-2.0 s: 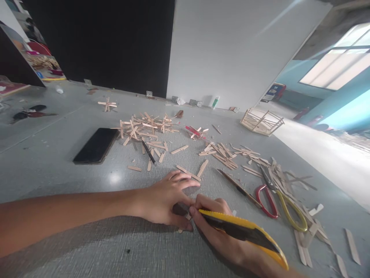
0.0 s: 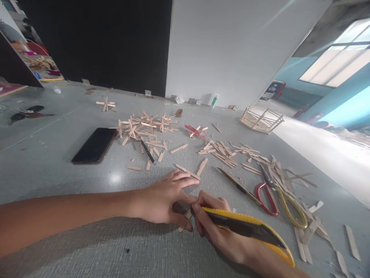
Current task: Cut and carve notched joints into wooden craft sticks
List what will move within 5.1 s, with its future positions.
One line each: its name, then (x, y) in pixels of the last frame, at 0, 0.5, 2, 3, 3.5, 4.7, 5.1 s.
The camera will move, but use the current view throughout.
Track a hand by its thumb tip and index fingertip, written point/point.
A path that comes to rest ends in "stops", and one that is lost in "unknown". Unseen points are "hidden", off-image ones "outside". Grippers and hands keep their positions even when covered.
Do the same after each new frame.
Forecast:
yellow utility knife: (246, 228) (242, 226) (242, 228) (242, 230) (238, 226) (251, 218) (246, 223)
right hand: (194, 205)/(200, 224) (192, 205)/(200, 223) (191, 205)/(198, 224) (192, 205)/(199, 223) (192, 205)/(199, 223) (199, 199)/(205, 218) (194, 204)/(201, 222)

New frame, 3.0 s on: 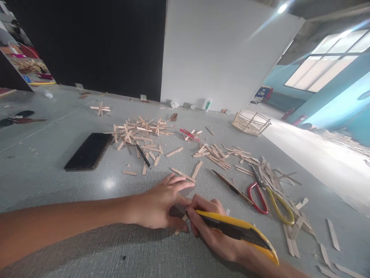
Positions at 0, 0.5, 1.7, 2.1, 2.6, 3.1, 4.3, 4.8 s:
yellow utility knife: (234, 229) (231, 225) (242, 217) (238, 221) (236, 226) (235, 225) (236, 227) (238, 235)
right hand: (188, 207)/(195, 225) (188, 207)/(195, 224) (194, 201)/(200, 219) (190, 206)/(197, 223) (188, 208)/(195, 224) (187, 206)/(194, 223) (189, 207)/(195, 224) (189, 210)/(194, 223)

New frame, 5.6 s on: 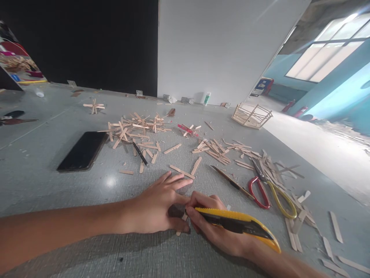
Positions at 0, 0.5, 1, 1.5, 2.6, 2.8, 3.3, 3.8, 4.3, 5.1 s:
yellow utility knife: (236, 222) (236, 222) (236, 226) (237, 226) (235, 221) (237, 223) (235, 221) (239, 230) (236, 219) (241, 227)
left hand: (190, 234)/(200, 211) (189, 234)/(197, 211) (190, 235)/(196, 214) (189, 234)/(197, 214) (189, 235)/(199, 212) (189, 235)/(199, 211) (187, 234)/(200, 210) (187, 231)/(195, 216) stops

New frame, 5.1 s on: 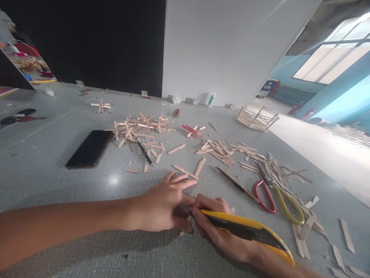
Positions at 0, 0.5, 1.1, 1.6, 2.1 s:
yellow utility knife: (246, 229) (241, 226) (242, 230) (244, 217) (248, 220)
craft stick with notch markings: (188, 219) (188, 219) (187, 219) (187, 205) (183, 198)
left hand: (191, 233)/(198, 218) (191, 233)/(200, 216) (192, 233)/(200, 216) (190, 225)/(197, 197) (178, 205)/(185, 199)

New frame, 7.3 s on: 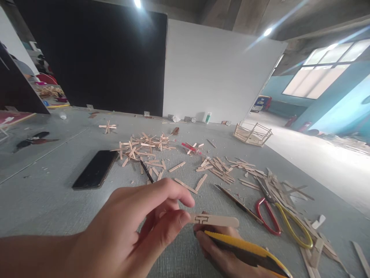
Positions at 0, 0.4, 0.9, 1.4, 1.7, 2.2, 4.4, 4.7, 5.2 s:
yellow utility knife: (246, 250) (248, 252) (257, 244) (258, 256) (257, 251) (251, 249) hidden (249, 248) (250, 258)
craft stick with notch markings: (205, 220) (208, 228) (194, 219) (188, 228) (192, 242) (193, 246) stops
left hand: (182, 212)/(189, 213) (186, 220)/(193, 223) (191, 215)/(188, 229) (184, 236)/(190, 210) (189, 266)/(203, 227) (190, 272)/(206, 230) outside/(207, 230) stops
right hand: (196, 230)/(202, 243) (197, 229)/(208, 246) (206, 213)/(210, 232) (203, 220)/(201, 224) (201, 228)/(205, 241) (198, 236)/(203, 247) unknown

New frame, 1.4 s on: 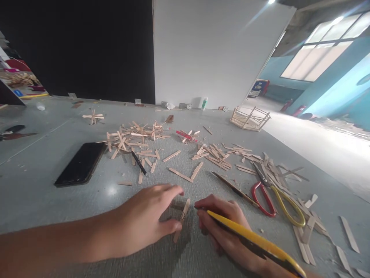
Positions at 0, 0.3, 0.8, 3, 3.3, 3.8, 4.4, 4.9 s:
yellow utility knife: (254, 242) (254, 237) (247, 235) hidden (245, 234) (246, 245) (247, 232) (218, 244)
craft stick with notch markings: (182, 219) (187, 231) (188, 235) (187, 237) (188, 236) (188, 237) (188, 235) (180, 227)
left hand: (178, 227)/(185, 200) (184, 255)/(199, 216) (185, 260)/(202, 218) (198, 267)/(202, 218) (197, 267)/(202, 219) (199, 266)/(205, 219) (194, 263)/(203, 219) (174, 225)/(184, 218)
right hand: (198, 210)/(196, 213) (196, 218)/(200, 230) (193, 225)/(198, 235) unknown

